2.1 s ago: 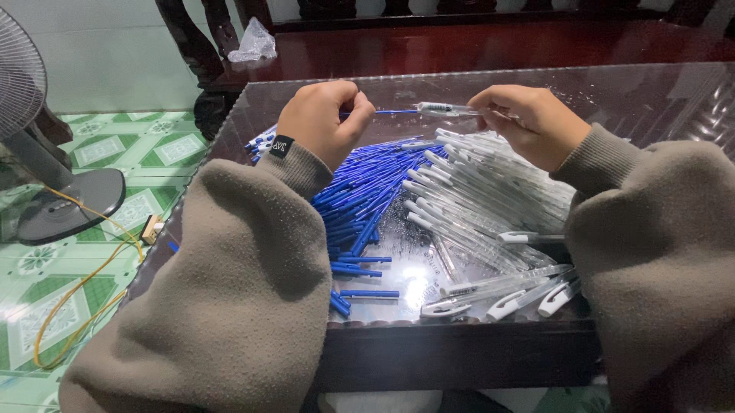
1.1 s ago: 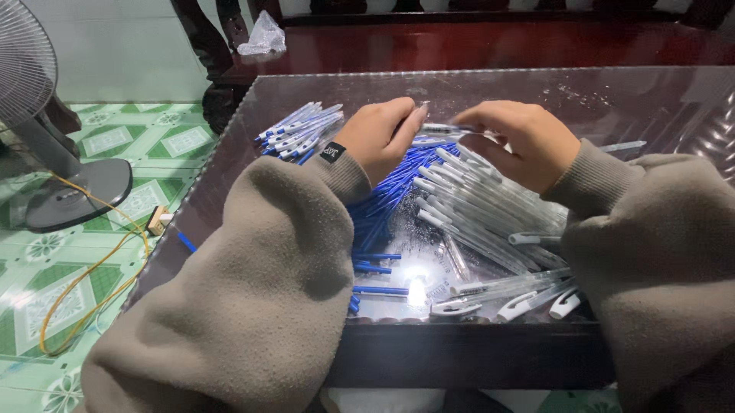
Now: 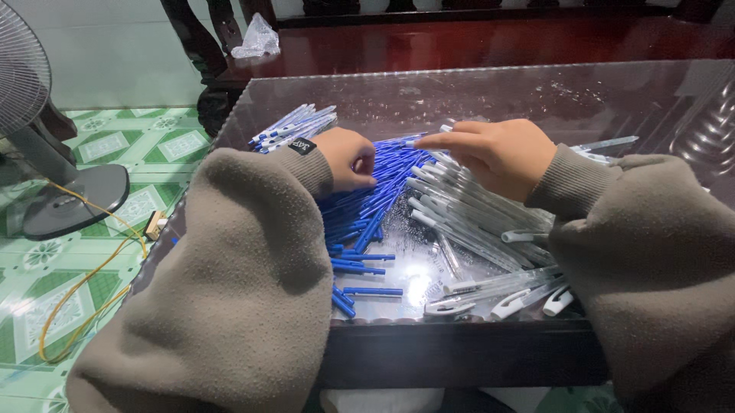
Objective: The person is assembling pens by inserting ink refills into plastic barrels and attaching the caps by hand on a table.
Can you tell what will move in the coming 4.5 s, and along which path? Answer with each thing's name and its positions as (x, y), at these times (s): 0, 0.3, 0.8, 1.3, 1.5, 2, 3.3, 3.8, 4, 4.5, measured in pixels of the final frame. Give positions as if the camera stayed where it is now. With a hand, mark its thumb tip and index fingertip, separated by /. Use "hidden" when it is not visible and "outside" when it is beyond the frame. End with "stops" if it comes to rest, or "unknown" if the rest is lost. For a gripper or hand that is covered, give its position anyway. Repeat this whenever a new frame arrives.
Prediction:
left hand: (375, 184)/(364, 175) (382, 174)/(374, 160) (402, 212)/(396, 204) (396, 217)/(394, 207) (402, 200)/(400, 193) (398, 152)/(398, 146) (393, 200)/(391, 196) (384, 157)/(385, 150) (386, 157)/(388, 150) (420, 147)/(412, 140)
right hand: (457, 148)/(417, 141) (460, 150)/(421, 143) (468, 149)/(422, 142) (466, 144)/(423, 139) (465, 142)/(422, 138) (460, 145)/(421, 137) (459, 144)/(418, 133) (458, 139)/(421, 129) (457, 140)/(420, 133) (452, 151)/(427, 126)

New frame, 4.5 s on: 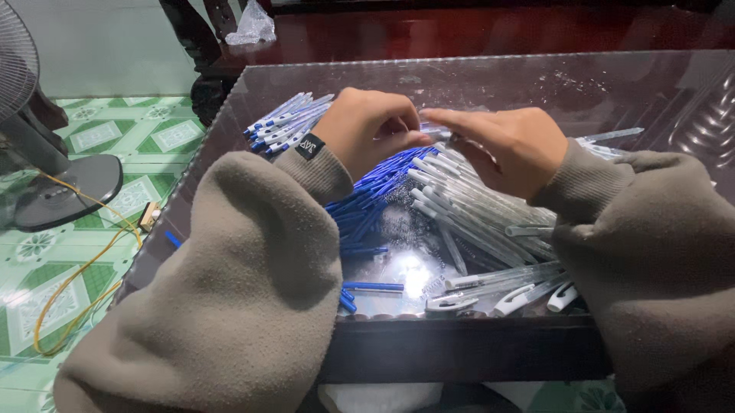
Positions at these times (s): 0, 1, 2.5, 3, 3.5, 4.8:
clear pen barrel with white clip: (450, 133) (441, 96) (308, 149) (308, 149) hidden hidden
blue ink refill: hidden (443, 95) (310, 148) (310, 148) hidden hidden
clear pen barrel with white clip: hidden hidden hidden (496, 130) (473, 151) (464, 149)
left hand: (424, 138)/(417, 131) (399, 82)/(395, 109) (401, 215)/(399, 208) (403, 202)/(402, 194) (432, 156)/(426, 154) (430, 164)/(427, 123)
right hand: (457, 143)/(432, 117) (462, 131)/(450, 59) (515, 81)/(501, 95) (476, 149)/(465, 126) (455, 170)/(439, 150) (446, 158)/(428, 145)

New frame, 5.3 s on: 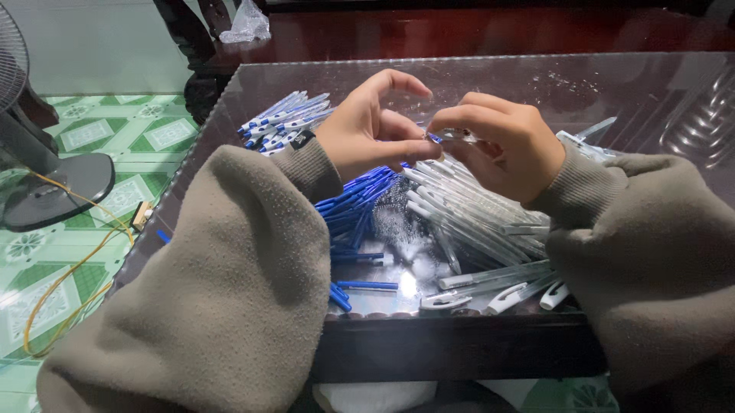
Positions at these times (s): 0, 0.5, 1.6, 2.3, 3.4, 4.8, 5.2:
clear pen barrel with white clip: (465, 138) (460, 130) (466, 121) (471, 107) (487, 98) (462, 131) (465, 133)
left hand: (437, 154)/(428, 99) (432, 135)/(416, 133) (434, 122)/(435, 119) (393, 189)/(390, 186) (382, 174)/(369, 167) (360, 124)/(353, 118) (355, 121)/(348, 117)
right hand: (437, 148)/(433, 134) (443, 137)/(437, 121) (447, 131)/(445, 111) (453, 114)/(455, 94) (484, 85)/(459, 65) (453, 133)/(439, 140) (465, 121)/(446, 129)

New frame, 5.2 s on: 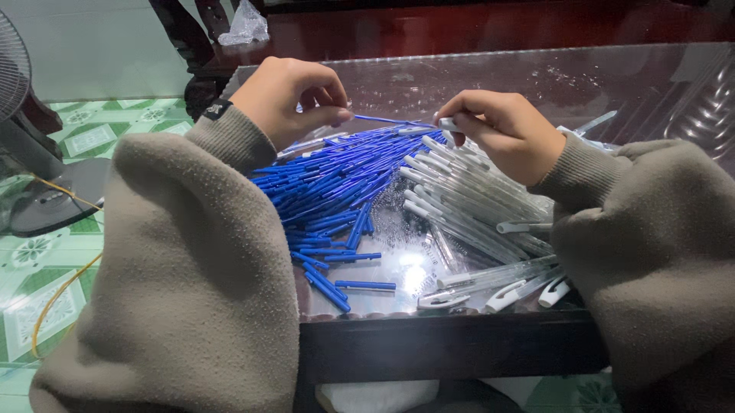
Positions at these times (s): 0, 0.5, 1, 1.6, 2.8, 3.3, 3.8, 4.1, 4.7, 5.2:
clear pen barrel with white clip: (459, 127) (460, 130) (460, 125) (455, 136) (457, 142) (458, 125) (445, 146) (428, 125) (390, 81) (312, 60)
blue ink refill: (379, 119) (380, 111) (384, 117) hidden hidden hidden hidden hidden hidden (318, 55)
left hand: (350, 118)/(343, 114) (350, 111)/(339, 108) (353, 116)/(345, 113) (346, 167)/(333, 152) (387, 146)/(391, 140) (418, 142)/(438, 109) (432, 144)/(414, 159) (439, 121)/(421, 175) (366, 83)/(365, 113) (265, 74)/(270, 103)
right hand: (459, 116)/(440, 124) (456, 119)/(443, 127) (460, 115)/(443, 123) (435, 132)/(409, 127) (435, 137)/(414, 135) (435, 133)/(431, 99) (445, 139)/(425, 136) (459, 154)/(433, 148) (389, 80)/(366, 59) (341, 54)/(348, 41)

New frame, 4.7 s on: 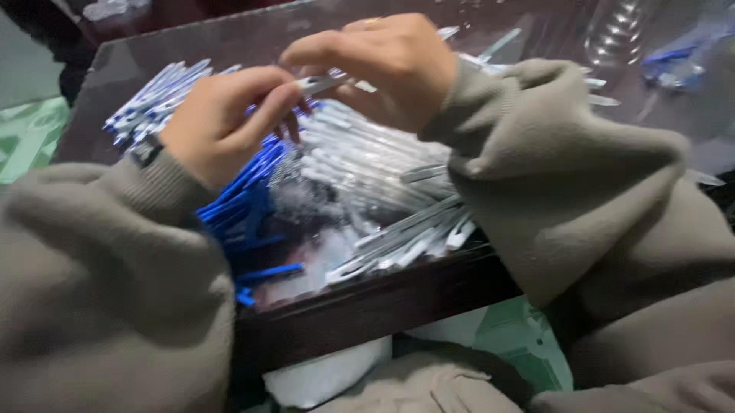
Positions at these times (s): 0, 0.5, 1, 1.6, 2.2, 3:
clear pen barrel with white clip: (324, 83) (245, 67) (309, 90) (370, 120) (369, 128) (229, 120)
blue ink refill: hidden (250, 62) (314, 85) (374, 116) (373, 125) (231, 118)
left hand: (298, 87)/(305, 117) (196, 84)/(208, 113) (269, 119)/(258, 115) (333, 138)/(323, 131) (347, 155)/(326, 166) (219, 132)/(200, 134)
right hand: (324, 82)/(293, 62) (275, 59)/(280, 46) (334, 81)/(329, 76) (398, 116)/(395, 107) (394, 123)/(394, 115) (543, 99)/(541, 86)

